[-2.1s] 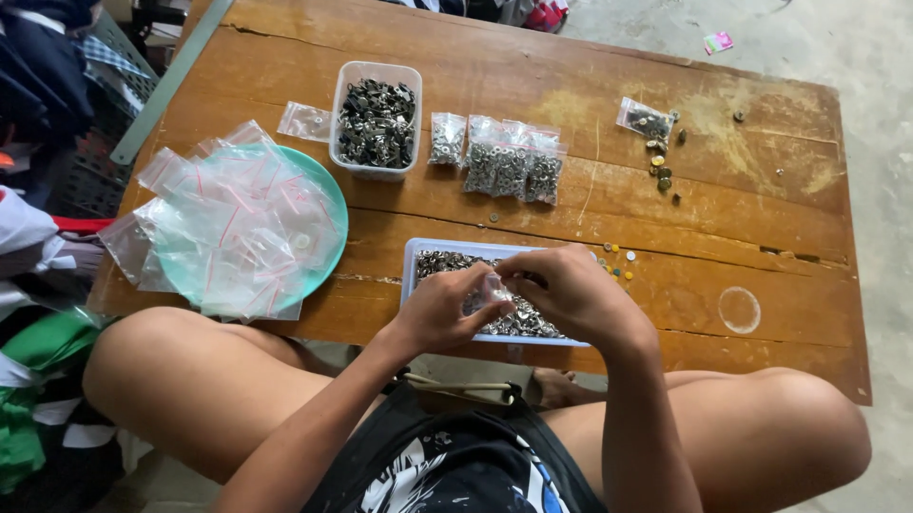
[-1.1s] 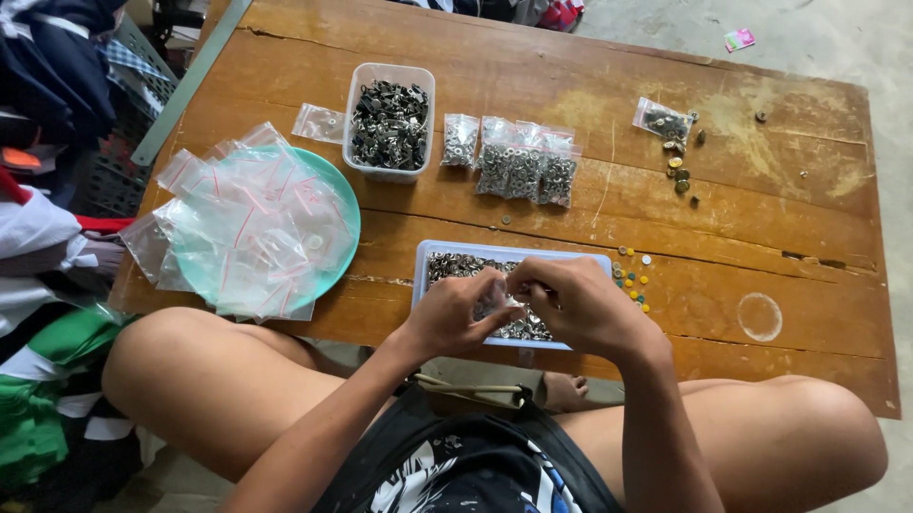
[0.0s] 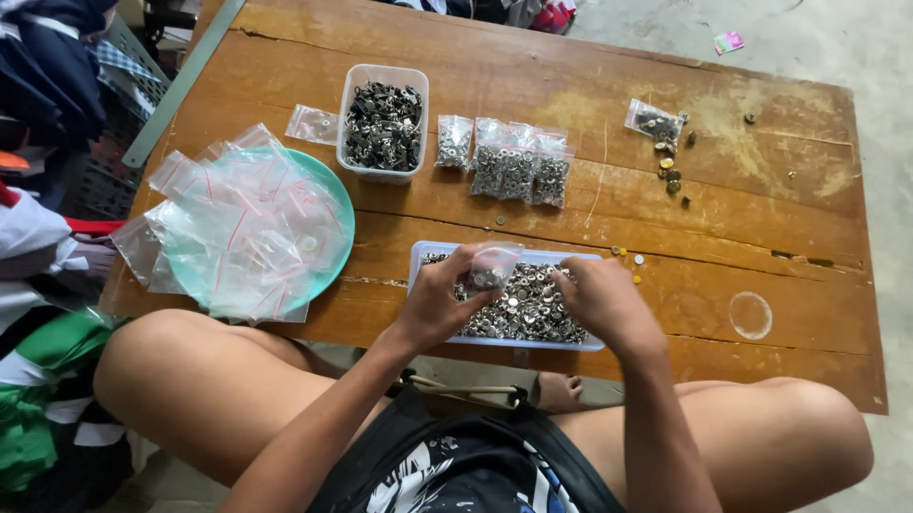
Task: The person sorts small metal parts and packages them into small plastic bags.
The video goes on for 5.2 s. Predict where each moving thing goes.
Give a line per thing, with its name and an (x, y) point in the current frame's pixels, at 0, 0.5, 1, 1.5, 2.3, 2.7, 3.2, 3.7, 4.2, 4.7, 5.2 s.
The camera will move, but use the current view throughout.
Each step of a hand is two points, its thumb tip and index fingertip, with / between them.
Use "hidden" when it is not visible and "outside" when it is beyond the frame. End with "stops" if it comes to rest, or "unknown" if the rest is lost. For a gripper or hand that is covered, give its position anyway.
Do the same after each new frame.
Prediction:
small clear zip bag of metal parts: (491, 268) (472, 256) (464, 257) (461, 259) (461, 258) (456, 259) (463, 261) (500, 290) (498, 286) (483, 277) (475, 266)
left hand: (504, 295)/(496, 252) (495, 273)/(481, 252) (498, 272)/(472, 235) (488, 264)/(476, 241) (488, 267)/(479, 240) (480, 265)/(472, 238) (491, 275)/(484, 246) (515, 305)/(511, 270) (515, 302)/(507, 279) (512, 292)/(498, 269) (503, 279)/(491, 258)
right hand: (557, 279)/(560, 272) (513, 304)/(500, 288) (558, 291)/(548, 293) (478, 295)/(471, 285) (496, 293)/(490, 280) (455, 329)/(458, 310) (502, 295)/(488, 288) (550, 268)/(529, 254) (535, 274)/(524, 260) (530, 285)/(519, 277) (490, 310)/(483, 294)

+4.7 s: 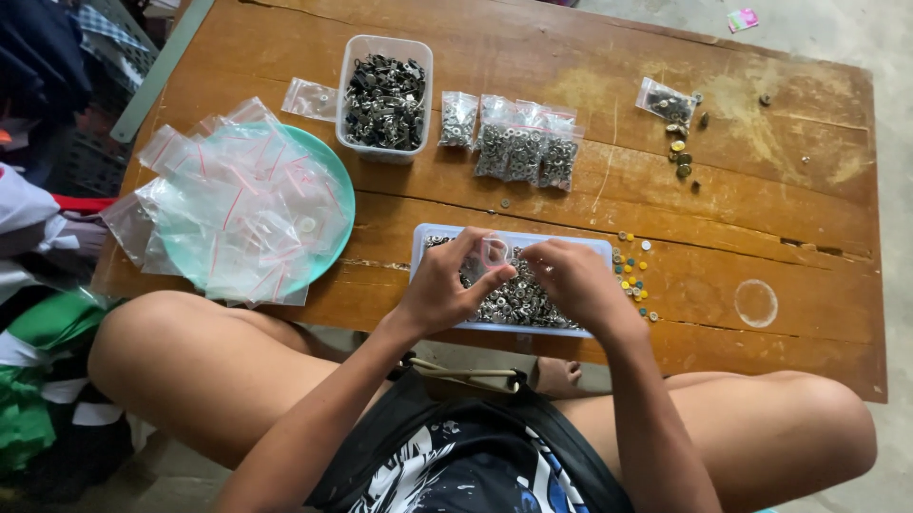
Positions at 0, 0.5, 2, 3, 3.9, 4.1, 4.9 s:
pinch of silver metal snaps: hidden (494, 286) (532, 251) hidden hidden hidden hidden
right hand: (533, 268)/(521, 260) (490, 293)/(484, 277) (553, 258)/(526, 235) (573, 264)/(565, 254) (541, 269)/(526, 262) (544, 269)/(533, 267) (550, 272)/(541, 265)

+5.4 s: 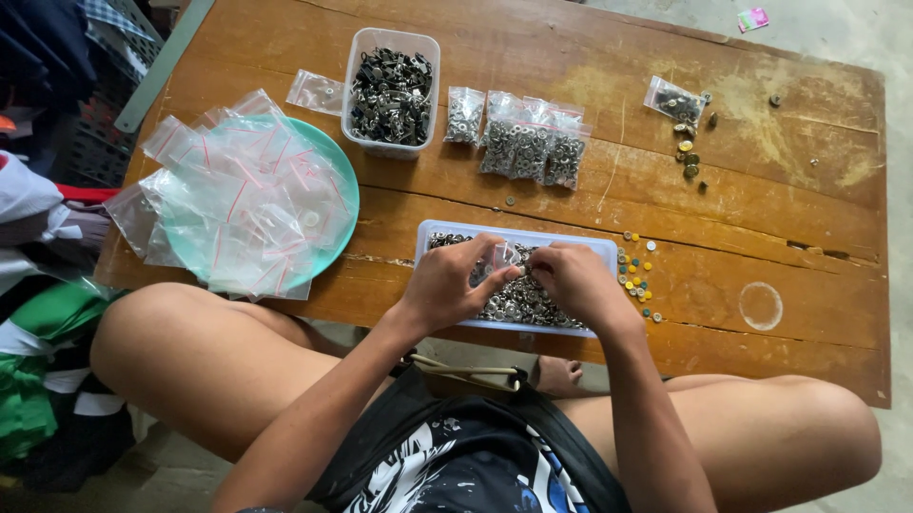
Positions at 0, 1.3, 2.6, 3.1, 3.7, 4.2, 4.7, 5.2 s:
right hand: (538, 274)/(529, 271) (530, 268)/(513, 258) (554, 281)/(541, 269) (546, 267)/(532, 260) (555, 271)/(538, 270) (534, 296)/(520, 288) (538, 277)/(530, 266) (537, 271)/(531, 260)

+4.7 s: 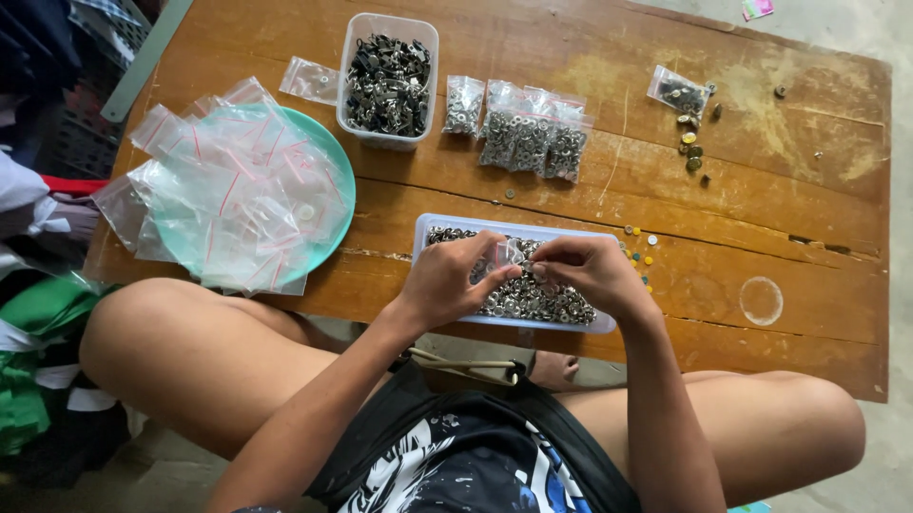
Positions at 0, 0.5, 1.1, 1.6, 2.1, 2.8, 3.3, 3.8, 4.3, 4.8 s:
pinch of silver metal snaps: (536, 268) (535, 262) (550, 250) (528, 251) hidden hidden hidden hidden hidden hidden
left hand: (514, 273)/(507, 251) (515, 273)/(508, 250) (518, 284)/(513, 256) (521, 283)/(517, 255) (521, 269)/(511, 239) (514, 255)/(504, 238) (517, 258)/(505, 239) (514, 259)/(504, 241) (525, 288)/(518, 258) (524, 284)/(514, 260)
right hand: (538, 270)/(530, 259) (537, 264)/(531, 252) (562, 252)/(544, 232) (529, 255)/(527, 239) (570, 270)/(565, 259) (579, 265)/(562, 254) (534, 265)/(531, 251) (538, 269)/(527, 254) (555, 265)/(536, 238) (527, 253)/(522, 234)

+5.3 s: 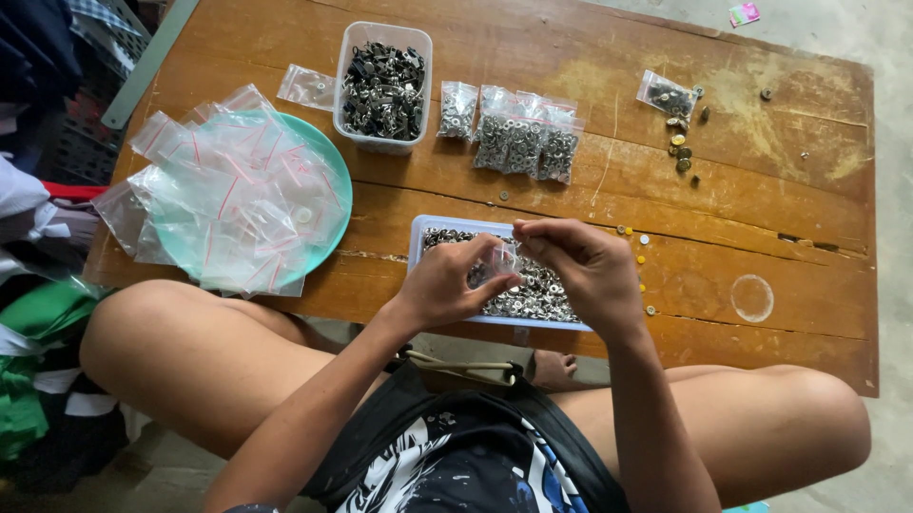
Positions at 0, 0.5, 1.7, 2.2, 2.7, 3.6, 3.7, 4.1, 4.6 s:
small clear zip bag of metal parts: (495, 264) (490, 258) (488, 250) (499, 266) (500, 268) (489, 254) (485, 250) (478, 245) (477, 247)
pinch of silver metal snaps: hidden hidden hidden (553, 252) (528, 257) hidden hidden hidden hidden
left hand: (519, 284)/(508, 263) (510, 271)/(499, 257) (508, 272)/(500, 249) (515, 287)/(508, 266) (515, 289)/(514, 265) (509, 273)/(501, 253) (508, 268)/(500, 247) (501, 255)/(492, 244) (501, 255)/(494, 250)
right hand: (529, 245)/(522, 231) (567, 257)/(550, 248) (539, 274)/(525, 260) (557, 263)/(535, 241) (535, 266)/(525, 246) (532, 264)/(537, 254) (521, 267)/(529, 249) (515, 284)/(497, 268) (548, 276)/(540, 272)

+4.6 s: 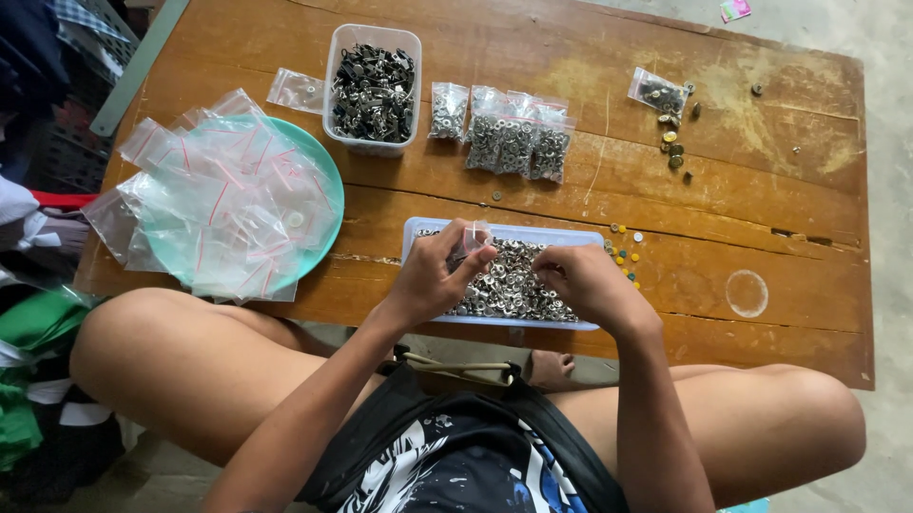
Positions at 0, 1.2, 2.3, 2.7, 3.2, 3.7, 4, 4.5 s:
small clear zip bag of metal parts: (471, 248) (492, 265) (494, 260) (481, 254) (481, 259) (490, 265) (496, 272) (495, 273)
pinch of silver metal snaps: hidden hidden hidden hidden hidden (537, 262) (531, 264) (517, 264)
left hand: (495, 255)/(488, 251) (510, 285)/(498, 264) (507, 284)/(504, 252) (503, 270)/(494, 251) (505, 275)/(495, 261) (508, 285)/(501, 264) stops
right hand: (543, 275)/(535, 272) (526, 266)/(519, 252) (547, 258)/(534, 239) (565, 260)/(557, 254) (519, 272)/(514, 261) (534, 267)/(524, 250) (537, 267)/(518, 251) (523, 274)/(514, 253)

